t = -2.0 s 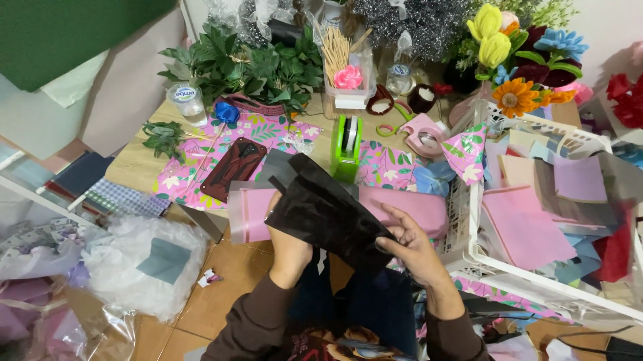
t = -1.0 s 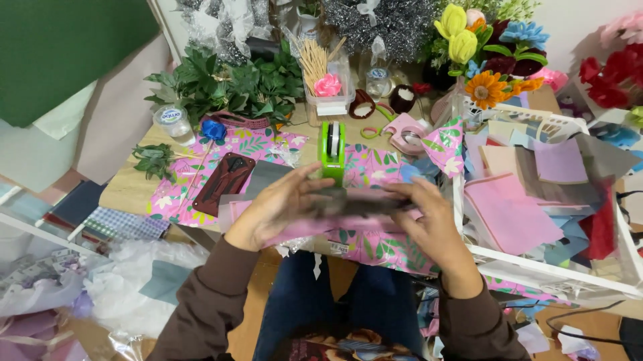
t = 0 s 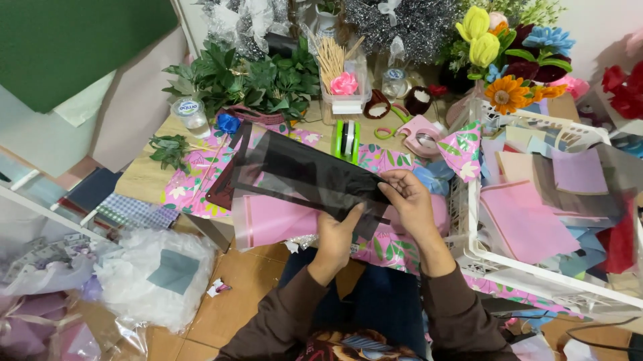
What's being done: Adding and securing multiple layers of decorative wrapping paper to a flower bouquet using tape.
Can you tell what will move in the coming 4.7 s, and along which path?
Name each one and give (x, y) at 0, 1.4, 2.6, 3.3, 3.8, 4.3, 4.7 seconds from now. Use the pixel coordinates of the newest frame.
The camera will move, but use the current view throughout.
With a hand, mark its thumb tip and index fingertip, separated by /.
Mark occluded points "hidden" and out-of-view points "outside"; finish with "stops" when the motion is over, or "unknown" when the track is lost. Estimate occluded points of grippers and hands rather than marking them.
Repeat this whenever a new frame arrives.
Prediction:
black translucent wrapping sheet: (311, 178) (296, 156) (296, 154) (285, 189) stops
pink paper bouquet wrap: (306, 220) (306, 220) (324, 215) (347, 217) stops
left hand: (361, 200)/(355, 188) (349, 191)/(342, 179) (367, 233)/(369, 230) (340, 201)/(345, 199) (350, 205)/(346, 191) (339, 203)/(337, 195) (341, 204)/(336, 197)
right hand: (381, 185)/(382, 173) (365, 180)/(371, 166) (369, 185)/(363, 170) (348, 203)/(341, 195) (349, 201)/(340, 192) (349, 199)/(346, 192) (350, 193)/(353, 175)

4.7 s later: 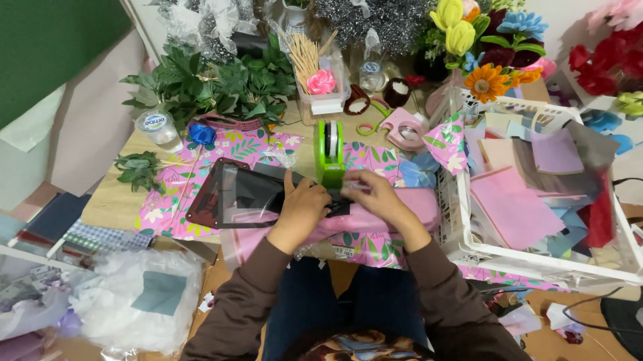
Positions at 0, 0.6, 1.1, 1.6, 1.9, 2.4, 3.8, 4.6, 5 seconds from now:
strip of clear tape: hidden hidden hidden hidden (332, 168) (337, 198) (338, 203) stops
right hand: (341, 197)/(341, 178) (340, 183)/(337, 171) (341, 177)/(340, 169) (333, 164)/(337, 169) (333, 168)/(341, 175) (340, 213)/(342, 220) (343, 221)/(343, 225) (339, 225)/(338, 226) (338, 226)/(338, 227)

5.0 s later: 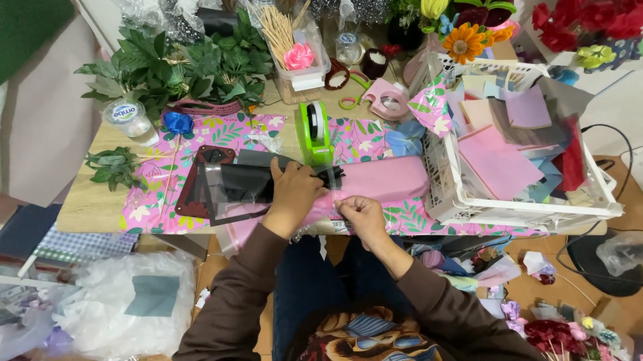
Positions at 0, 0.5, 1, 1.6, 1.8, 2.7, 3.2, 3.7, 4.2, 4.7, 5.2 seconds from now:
strip of clear tape: (333, 183) (332, 184) (331, 183) (333, 180) (334, 173) (329, 169) hidden hidden hidden (326, 160) (331, 165)
left hand: (327, 185)/(319, 189) (327, 186)/(319, 187) (332, 191)/(320, 187) (335, 198)/(321, 189) (336, 200)/(320, 189) (337, 198)/(325, 181) (330, 184)/(322, 175) (330, 186)/(325, 171) (331, 187)/(333, 173) stops
right hand: (336, 204)/(336, 205) (335, 205)/(336, 207) (336, 210)/(334, 211) (337, 214)/(344, 211) (345, 177)/(346, 176) (336, 183)/(335, 177) (336, 188)/(335, 174) (339, 184)/(337, 172) (337, 170)/(336, 166) (326, 159)/(332, 164) (330, 161)/(332, 162)

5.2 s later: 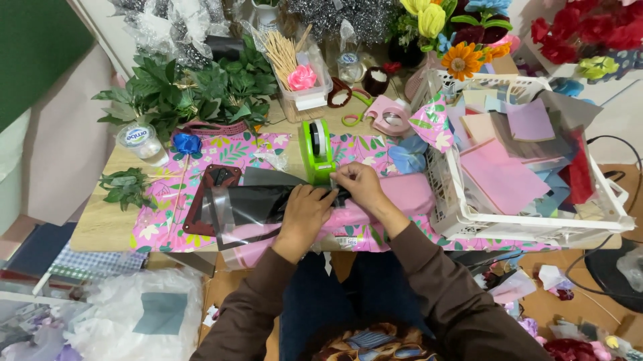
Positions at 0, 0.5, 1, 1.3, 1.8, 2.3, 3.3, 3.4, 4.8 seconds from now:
pink paper bouquet wrap: (342, 216) (340, 227) (329, 231) stops
strip of clear tape: (333, 180) (328, 192) (329, 194) (327, 195) hidden hidden hidden hidden hidden
left hand: (334, 204)/(338, 192) (332, 216)/(338, 206) (329, 217)/(336, 210) (328, 216)/(334, 208) (332, 220)/(326, 205) (332, 220)/(328, 204) (199, 219)/(183, 198) (196, 224)/(179, 205) (209, 218)/(187, 188)
right hand: (331, 177)/(333, 178) (330, 190)/(333, 192) (330, 193)/(331, 192) (329, 193)/(334, 204) (347, 211)/(333, 204) (347, 219)/(333, 204) (332, 220)/(319, 202) (328, 221)/(316, 203) (329, 221)/(322, 198)

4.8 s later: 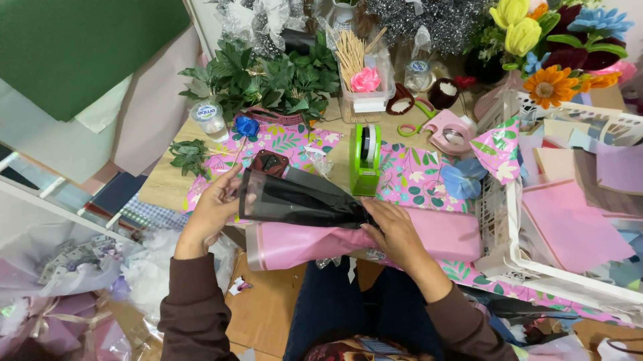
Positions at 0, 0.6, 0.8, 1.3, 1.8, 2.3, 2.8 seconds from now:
black translucent wrapping sheet: (299, 201) (308, 201) (312, 204) (303, 201) stops
left hand: (251, 196)/(238, 164) (298, 208)/(286, 174) (295, 213)/(280, 175) (362, 239)/(363, 223) (369, 245)/(370, 216) (383, 250)/(389, 224) (409, 256)/(416, 247)
right hand: (363, 225)/(360, 201) (364, 225)/(356, 203) (363, 228)/(366, 196) (375, 233)/(371, 211) (374, 223)/(372, 202) (450, 229)/(438, 210) (620, 192)/outside

